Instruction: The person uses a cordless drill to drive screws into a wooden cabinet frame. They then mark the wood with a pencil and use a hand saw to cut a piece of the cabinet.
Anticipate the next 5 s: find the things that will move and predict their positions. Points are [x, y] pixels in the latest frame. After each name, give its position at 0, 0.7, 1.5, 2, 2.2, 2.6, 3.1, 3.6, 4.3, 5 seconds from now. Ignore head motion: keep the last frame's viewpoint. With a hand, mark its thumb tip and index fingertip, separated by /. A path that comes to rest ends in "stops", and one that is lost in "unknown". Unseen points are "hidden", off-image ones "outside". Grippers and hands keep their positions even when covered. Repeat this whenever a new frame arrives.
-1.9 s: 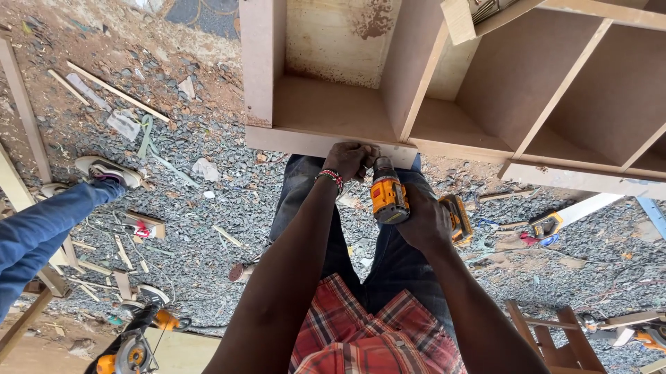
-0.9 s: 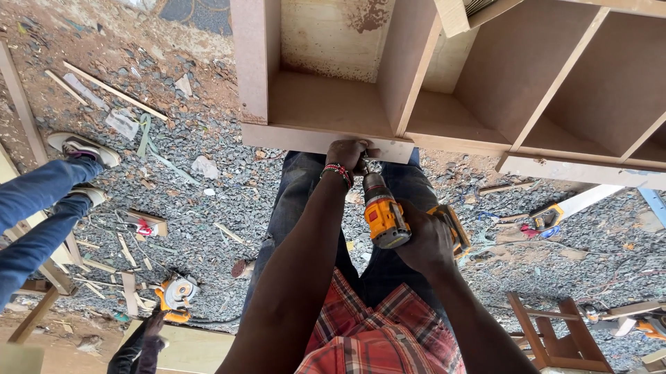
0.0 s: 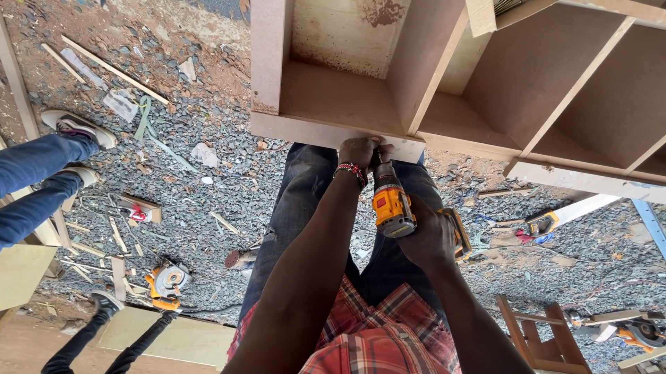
left hand: [377, 141]/[380, 149] [383, 147]/[389, 156] [386, 152]/[398, 157] [387, 151]/[400, 153] [387, 152]/[401, 152] [386, 152]/[399, 151] [388, 152]/[400, 149] [387, 151]/[396, 147] stops
right hand: [395, 220]/[401, 197] [391, 221]/[397, 195] [399, 221]/[405, 203] [396, 223]/[402, 208] [395, 223]/[402, 208] [393, 227]/[403, 200] [395, 223]/[405, 196] [389, 227]/[402, 199] [383, 219]/[397, 183] [393, 230]/[405, 203]

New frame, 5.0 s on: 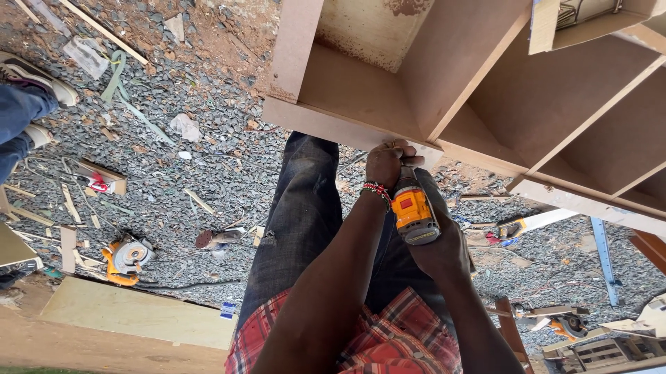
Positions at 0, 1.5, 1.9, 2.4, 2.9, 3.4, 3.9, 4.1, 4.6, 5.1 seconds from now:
left hand: [398, 150]/[405, 144] [331, 131]/[333, 139] [289, 109]/[263, 94] [285, 104]/[261, 91] [283, 107]/[259, 92] [285, 108]/[260, 94] [283, 105]/[258, 94] [285, 104]/[262, 96] stops
right hand: [406, 233]/[419, 205] [409, 228]/[421, 193] [406, 226]/[420, 185] [403, 224]/[417, 195] [404, 226]/[416, 199] stops

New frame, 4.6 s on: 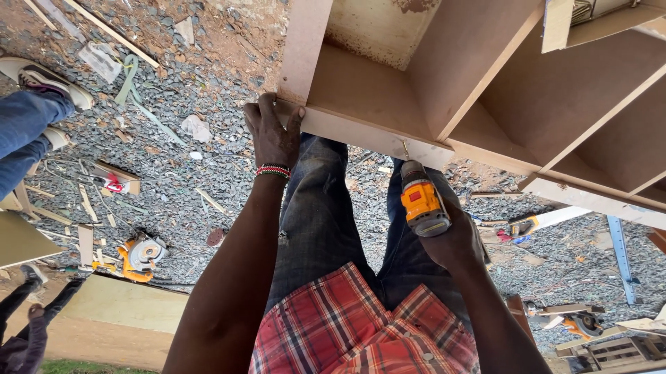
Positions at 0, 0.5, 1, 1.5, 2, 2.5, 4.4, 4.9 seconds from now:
orange cordless drill: [421, 203] [419, 201] [415, 195] [410, 191] [407, 188] [405, 188] [414, 208] [418, 204]
right hand: [418, 223]/[427, 197] [417, 223]/[425, 197] [415, 221]/[421, 196] [414, 212]/[419, 188] [411, 203]/[416, 179] [408, 195]/[416, 184] [421, 225]/[427, 201] [420, 224]/[430, 197]

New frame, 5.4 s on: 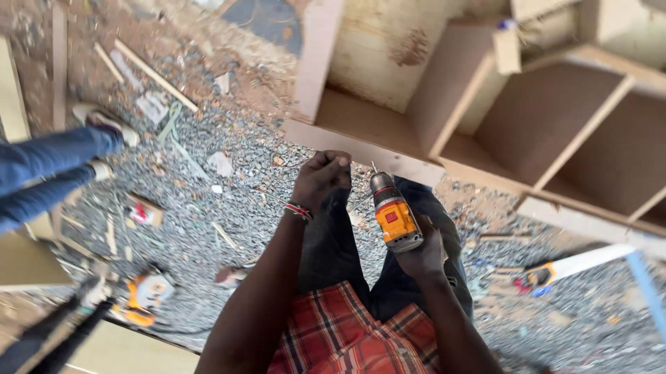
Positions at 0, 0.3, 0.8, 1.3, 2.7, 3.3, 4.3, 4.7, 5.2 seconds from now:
orange cordless drill: [395, 218] [400, 201] [403, 187] [382, 184] [342, 168] [339, 167] [332, 169] [325, 170] [323, 174]
brass screw: hidden [338, 154] [339, 148] [329, 146] hidden hidden hidden [298, 142] [296, 141]
left hand: [346, 158]/[345, 159] [329, 145]/[338, 147] [331, 141]/[341, 136] [322, 140]/[334, 136] [340, 128]/[345, 115] [330, 126]/[334, 115] [344, 131]/[351, 121] [311, 137]/[333, 133] [340, 123]/[347, 123]
right hand: [394, 231]/[402, 205] [400, 203]/[403, 198] [378, 211]/[389, 200] [353, 201]/[364, 191] [342, 190]/[350, 171] [343, 190]/[347, 173] [329, 186]/[343, 162] [319, 182]/[335, 161] [321, 179]/[334, 166]

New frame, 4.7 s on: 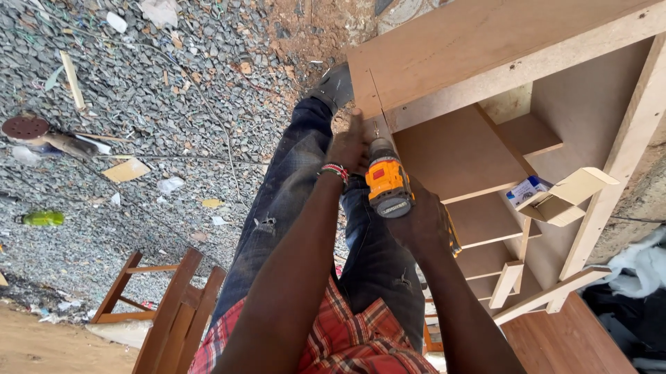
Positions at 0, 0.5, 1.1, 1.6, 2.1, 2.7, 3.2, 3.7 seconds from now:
orange cordless drill: [387, 182] [381, 183] [384, 182] [390, 189] [384, 189] [385, 188] [372, 197] [360, 234]
left hand: [364, 115]/[383, 127] [375, 107]/[370, 106] [378, 105]/[372, 113] [402, 168]/[404, 155] [397, 178]/[404, 181] [397, 172]/[403, 177] [377, 132]/[347, 64] outside
right hand: [381, 195]/[396, 178] [386, 194]/[391, 180] [384, 196]/[392, 182] [382, 196]/[393, 185] [383, 185]/[389, 201] [389, 188]/[393, 197] [376, 220]/[384, 195] [349, 245]/[366, 232]

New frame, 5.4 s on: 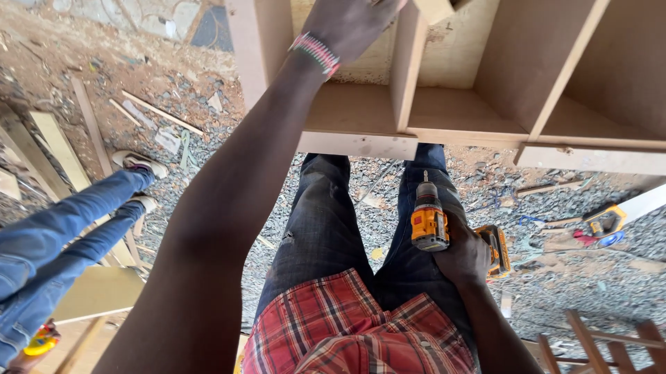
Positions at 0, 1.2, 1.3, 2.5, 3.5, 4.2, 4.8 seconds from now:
orange cordless drill: [429, 222] [369, 200] [367, 203] [349, 187] [351, 193] [350, 192] [346, 187]
left hand: [378, 15]/[354, 24] [314, 140]/[324, 138] [317, 141]/[326, 139] [357, 136]/[366, 136] [356, 136]/[365, 131] [352, 138]/[361, 134] [361, 142]/[373, 136]
right hand: [427, 239]/[442, 210] [367, 214]/[367, 191] [366, 215]/[366, 191] [351, 210]/[359, 177] [356, 213]/[359, 185] [352, 207]/[357, 188] [347, 200]/[356, 184]

